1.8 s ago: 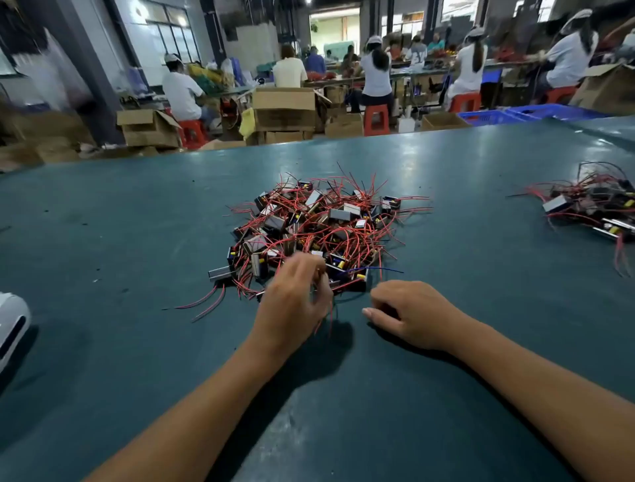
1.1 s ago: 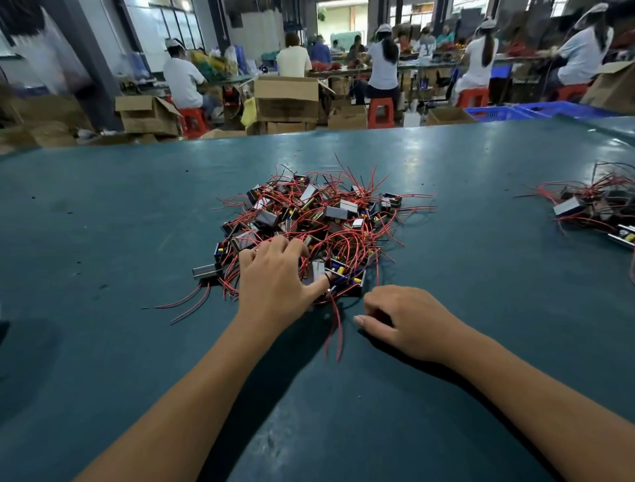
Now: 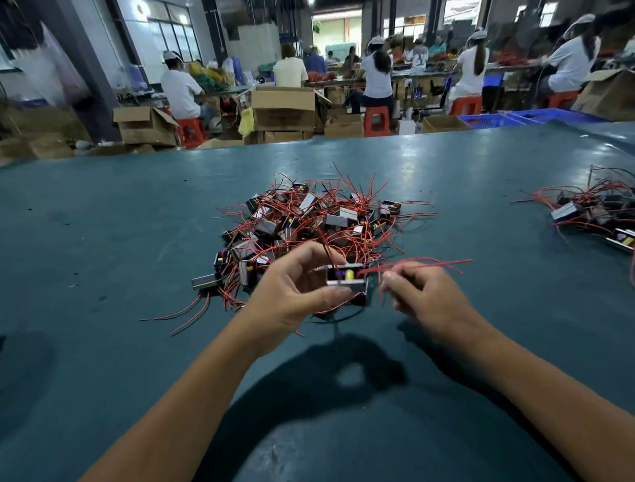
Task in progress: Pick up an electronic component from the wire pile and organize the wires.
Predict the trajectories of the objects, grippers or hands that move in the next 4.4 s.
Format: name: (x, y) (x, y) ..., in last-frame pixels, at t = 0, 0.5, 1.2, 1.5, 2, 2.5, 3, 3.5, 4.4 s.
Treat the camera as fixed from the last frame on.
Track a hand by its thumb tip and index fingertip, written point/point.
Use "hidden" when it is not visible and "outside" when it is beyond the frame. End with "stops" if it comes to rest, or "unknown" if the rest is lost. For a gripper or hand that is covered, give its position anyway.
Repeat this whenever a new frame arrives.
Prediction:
small black electronic module with red wires: (346, 277) (366, 293) (353, 368) stops
small black electronic module with red wires: hidden (253, 306) (253, 306) (258, 308) (256, 240) (307, 234) (365, 276) (374, 289) (376, 288)
left hand: (349, 292)/(344, 266) (367, 302)/(363, 271) (349, 333)/(359, 330) (259, 294)/(246, 292) (249, 237)/(246, 254) (307, 246)/(300, 235) (360, 290)/(351, 269) (370, 304)/(366, 278) (370, 305)/(370, 297)
right hand: (383, 273)/(386, 292) (373, 298)/(376, 310) (395, 277)/(394, 292) (392, 278)/(393, 293) (391, 279)/(391, 295) (394, 271)/(393, 284) (386, 261)/(382, 266) (384, 292)/(379, 287) (375, 292)/(379, 297)

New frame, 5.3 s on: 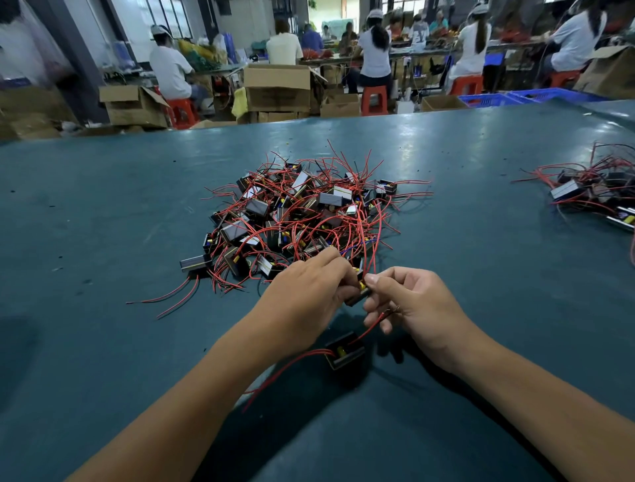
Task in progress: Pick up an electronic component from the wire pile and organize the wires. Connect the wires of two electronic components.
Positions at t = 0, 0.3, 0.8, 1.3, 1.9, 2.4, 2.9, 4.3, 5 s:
small black electronic module with red wires: (358, 288) (361, 282) (361, 282) (355, 286) (374, 279) (373, 308) (374, 309) (372, 281) (365, 309)
left hand: (355, 282)/(352, 284) (352, 271)/(350, 276) (351, 268)/(354, 272) (339, 259)/(339, 255) (281, 215)/(282, 229) (341, 255)/(338, 261) (368, 276)/(358, 275) (358, 269)/(366, 284) (379, 279)/(371, 285)
right hand: (363, 276)/(369, 290) (368, 272)/(363, 288) (369, 270)/(357, 289) (366, 276)/(366, 296) (384, 271)/(379, 285) (385, 276)/(399, 289) (385, 262)/(389, 271) (391, 265)/(395, 275) (367, 277)/(378, 282)

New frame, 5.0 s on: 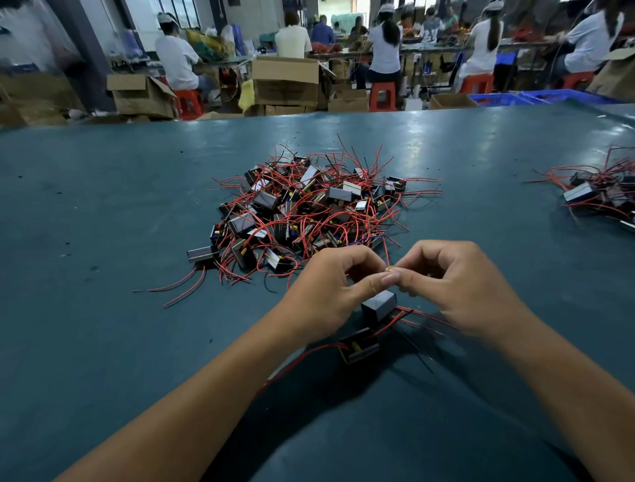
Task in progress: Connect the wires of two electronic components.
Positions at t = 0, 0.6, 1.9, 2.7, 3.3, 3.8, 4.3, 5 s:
small black electronic module with red wires: (358, 347) (358, 347) (363, 352) (364, 346) (368, 327) hidden hidden hidden
small black electronic module with red wires: (379, 306) (378, 305) (379, 302) (379, 301) (383, 299) (389, 299) (386, 299) (393, 300)
left hand: (395, 276)/(386, 282) (363, 256)/(368, 257) (385, 337)/(364, 320) (392, 331)/(366, 315) (401, 329)/(383, 315) (393, 301)/(369, 313) (388, 298)/(374, 302) (395, 298)/(384, 298)
right hand: (383, 274)/(393, 280) (387, 261)/(386, 268) (378, 286)/(391, 294) (386, 287)/(394, 293) (386, 289)/(390, 298) (391, 292)/(395, 300) (393, 296)/(395, 307) (384, 298)/(391, 310)

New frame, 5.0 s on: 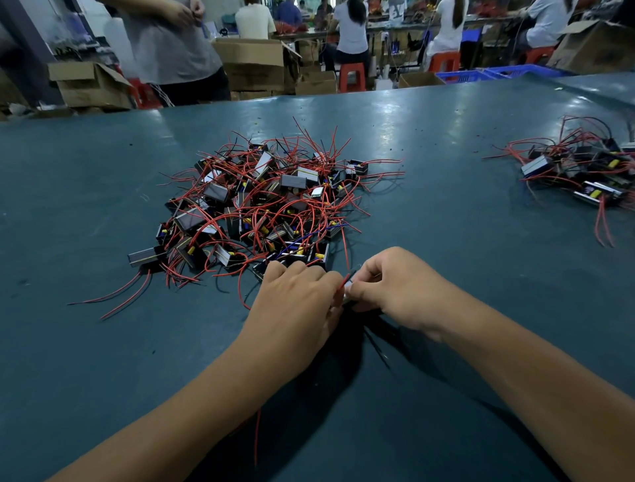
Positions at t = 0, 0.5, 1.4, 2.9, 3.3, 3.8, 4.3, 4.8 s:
small black electronic module with red wires: hidden hidden hidden (317, 308) (311, 315) (304, 324) (296, 334) (293, 333)
small black electronic module with red wires: (348, 290) (352, 294) (351, 297) (335, 302) (335, 306) (334, 307) stops
left hand: (348, 288)/(337, 289) (325, 310)/(322, 314) (338, 307)/(327, 309) (343, 310)/(334, 292) (336, 291)/(328, 303) (333, 293)/(328, 303) (327, 296)/(324, 308) (329, 302)/(327, 308)
right hand: (339, 289)/(346, 301) (361, 289)/(361, 301) (347, 308)/(343, 293) (335, 297)/(338, 290) (335, 297)/(338, 300) (332, 306)/(343, 312) (326, 314)/(336, 319) (322, 318)/(325, 303)

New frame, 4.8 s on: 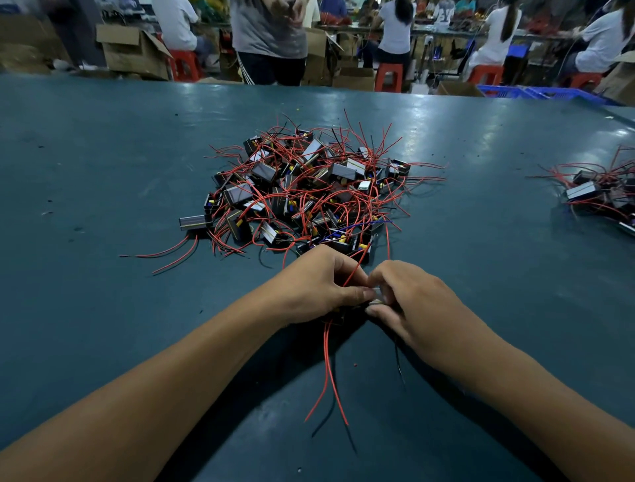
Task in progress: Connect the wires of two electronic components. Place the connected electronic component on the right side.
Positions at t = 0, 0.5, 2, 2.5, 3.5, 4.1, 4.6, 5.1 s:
small black electronic module with red wires: (375, 299) (376, 301) (385, 282) (389, 264) (386, 273) (386, 275) (391, 288) (391, 288)
left hand: (372, 291)/(370, 296) (370, 294)/(369, 296) (378, 281)/(368, 288) (379, 260)/(378, 256) (385, 284)/(372, 273) (379, 274)/(361, 284) (356, 305)/(350, 264) (340, 284)/(335, 280)
right hand: (364, 305)/(370, 291) (373, 317)/(385, 305) (393, 280)/(383, 267) (397, 273)/(394, 252) (397, 270)/(387, 277) (394, 275)/(385, 281) (404, 290)/(391, 277) (402, 268)/(402, 272)

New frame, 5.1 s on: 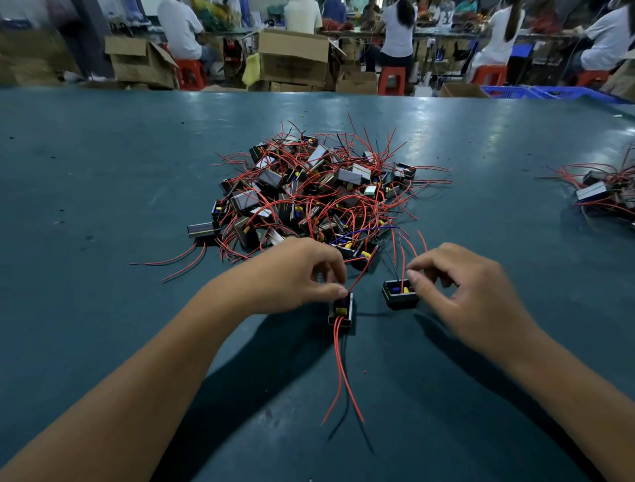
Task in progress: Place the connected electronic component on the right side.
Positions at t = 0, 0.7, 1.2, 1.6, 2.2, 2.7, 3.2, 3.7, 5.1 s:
small black electronic module with red wires: (341, 310) (362, 322) (360, 320) (361, 322) (367, 323) (342, 309) (329, 300) (331, 304) (333, 308)
small black electronic module with red wires: (401, 293) (395, 293) (398, 294) (395, 295) (396, 299) (396, 296) (402, 294) (404, 297) (421, 320)
left hand: (348, 290)/(344, 286) (359, 300)/(373, 302) (338, 263)/(348, 266) (371, 309)/(379, 296) (376, 297)/(389, 295) (348, 286)/(360, 287) (343, 275)/(357, 280) (369, 282)/(363, 282) (374, 290)/(378, 276)
right hand: (412, 273)/(411, 277) (386, 298)/(395, 303) (393, 320)/(394, 319) (392, 301)/(395, 304) (425, 255)/(399, 289) (421, 257)/(428, 271) (393, 279)/(404, 285) (404, 279)/(410, 286) (423, 296)/(426, 292)

